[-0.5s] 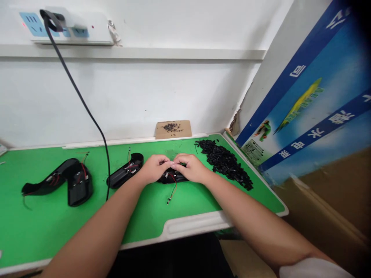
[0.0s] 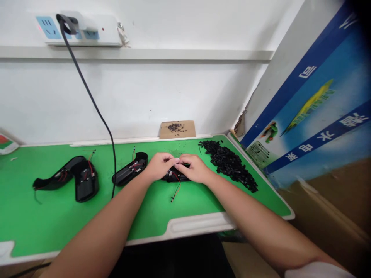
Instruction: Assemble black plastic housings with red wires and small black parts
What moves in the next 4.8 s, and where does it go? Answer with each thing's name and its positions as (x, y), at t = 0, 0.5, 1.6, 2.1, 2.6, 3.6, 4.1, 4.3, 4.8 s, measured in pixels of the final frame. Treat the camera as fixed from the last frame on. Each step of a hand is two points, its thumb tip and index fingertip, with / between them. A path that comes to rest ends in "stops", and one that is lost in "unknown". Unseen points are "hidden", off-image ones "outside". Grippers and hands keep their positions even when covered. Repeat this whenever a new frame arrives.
black plastic housing with red wires: (176, 173) (178, 182) (174, 155) (167, 150) (171, 148) (173, 149) stops
small black plastic part: hidden hidden hidden (187, 167) (180, 154) hidden hidden hidden hidden
left hand: (179, 158)/(175, 166) (173, 150)/(173, 161) (181, 159)/(177, 148) (175, 157)/(168, 142) (178, 159)/(172, 140) (181, 161)/(175, 139) stops
right hand: (176, 165)/(180, 170) (177, 166)/(179, 171) (192, 144)/(193, 150) (191, 170)/(190, 172) (180, 157)/(179, 153) (179, 155)/(181, 155) (179, 152)/(182, 156) stops

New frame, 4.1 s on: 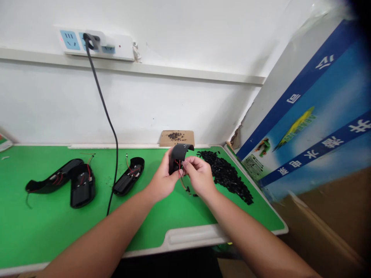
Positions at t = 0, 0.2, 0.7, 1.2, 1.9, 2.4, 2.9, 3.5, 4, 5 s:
left hand: (186, 170)/(179, 147) (185, 168)/(178, 147) (185, 170)/(178, 147) (187, 170)/(182, 151) (179, 165)/(174, 150) (182, 170)/(178, 149) (181, 164)/(175, 154) (178, 160)/(175, 154) (178, 161)/(176, 155) (179, 165)/(176, 152)
right hand: (182, 161)/(183, 165) (181, 159)/(183, 165) (181, 158)/(182, 165) (182, 157)/(182, 165) (180, 157)/(181, 166) (179, 159)/(181, 166) (187, 155)/(186, 160) (182, 168)/(173, 161) (179, 168)/(171, 166) (181, 157)/(178, 157)

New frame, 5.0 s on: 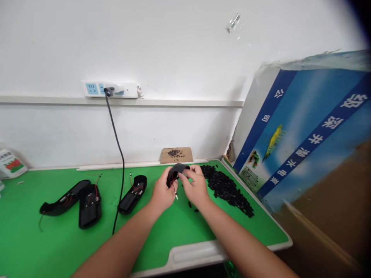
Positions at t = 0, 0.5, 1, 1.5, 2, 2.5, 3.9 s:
left hand: (180, 181)/(177, 169) (180, 179)/(172, 165) (182, 179)/(173, 166) (185, 182)/(176, 167) stops
right hand: (181, 173)/(179, 172) (182, 173)/(181, 171) (184, 173)/(184, 173) (181, 175)/(181, 174) (182, 175)/(183, 175) (185, 176)/(185, 177) (184, 176)/(186, 176)

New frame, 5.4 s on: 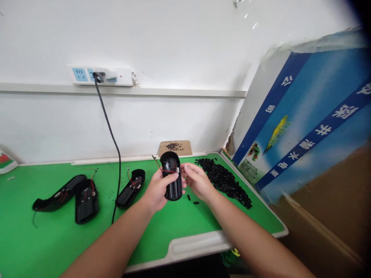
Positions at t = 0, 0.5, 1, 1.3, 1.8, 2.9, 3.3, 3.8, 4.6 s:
black plastic housing with red wires: (172, 175) (172, 178) (169, 178) (162, 174) (163, 173) (166, 174) (166, 174) (165, 173) (169, 178)
small black plastic button: hidden hidden hidden hidden hidden hidden hidden (198, 171) (190, 171)
left hand: (180, 174)/(175, 169) (179, 172)/(177, 171) (177, 172)/(172, 170) (170, 168)/(166, 167) (171, 168)/(168, 167) (173, 169)/(171, 168) (173, 169)/(170, 168) (172, 168)/(169, 167) (177, 173)/(173, 171)
right hand: (184, 167)/(180, 170) (181, 172)/(179, 173) (190, 161)/(190, 165) (191, 162)/(196, 169) (191, 177)/(197, 181) (202, 208)/(199, 204) (192, 197)/(192, 196) (199, 172)/(195, 175) (191, 176)/(188, 167)

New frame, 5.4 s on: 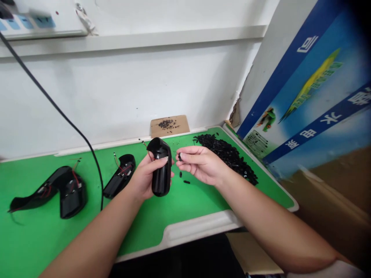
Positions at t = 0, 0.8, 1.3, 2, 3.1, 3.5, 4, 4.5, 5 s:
black plastic housing with red wires: (161, 166) (156, 170) (152, 171) (149, 168) (145, 173) (145, 171) (139, 169) (141, 170) (138, 168)
small black plastic button: (180, 157) (172, 160) (170, 161) (168, 160) (169, 163) (167, 162) (163, 162) (164, 166) hidden
left hand: (169, 159)/(165, 155) (173, 162)/(164, 155) (171, 160)/(161, 152) (166, 158)/(158, 152) (167, 163)/(158, 155) (165, 160)/(155, 151) (158, 158)/(150, 151) stops
right hand: (181, 157)/(179, 152) (173, 163)/(176, 161) (170, 163)/(172, 163) (167, 167)/(163, 167) (171, 169)/(167, 174) (167, 167)/(163, 170) (163, 167)/(159, 164) (163, 170)/(159, 165) (165, 170)/(156, 162)

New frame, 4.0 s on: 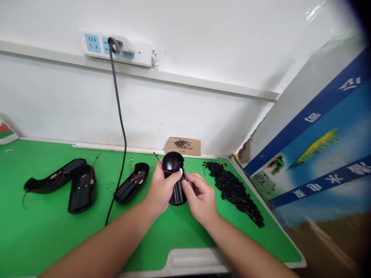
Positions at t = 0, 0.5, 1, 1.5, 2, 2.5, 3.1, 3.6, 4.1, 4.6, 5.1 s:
black plastic housing with red wires: (174, 178) (175, 178) (175, 176) (176, 176) (176, 182) (166, 169) (101, 171) (100, 184) (91, 180) stops
black plastic housing with red wires: (132, 183) (132, 183) (132, 183) (132, 183) (132, 183) (132, 183) (132, 183) (132, 183) (134, 181) (142, 178) (188, 172)
left hand: (183, 171)/(174, 163) (183, 170)/(176, 165) (186, 172)/(176, 163) (189, 177)/(177, 164) (189, 183)/(180, 167) (177, 168)/(166, 156) (116, 169)/(112, 157) (109, 184)/(107, 170) (128, 186)/(117, 184) (148, 191)/(140, 182) (205, 181)/(196, 168)
right hand: (184, 182)/(180, 177) (184, 184)/(181, 179) (186, 185)/(180, 175) (186, 183)/(183, 168) (186, 188)/(183, 170) (186, 182)/(184, 170) (185, 178)/(183, 171) (185, 180)/(183, 173) (185, 179)/(183, 172) (189, 175)/(186, 169) (206, 163)/(198, 159)

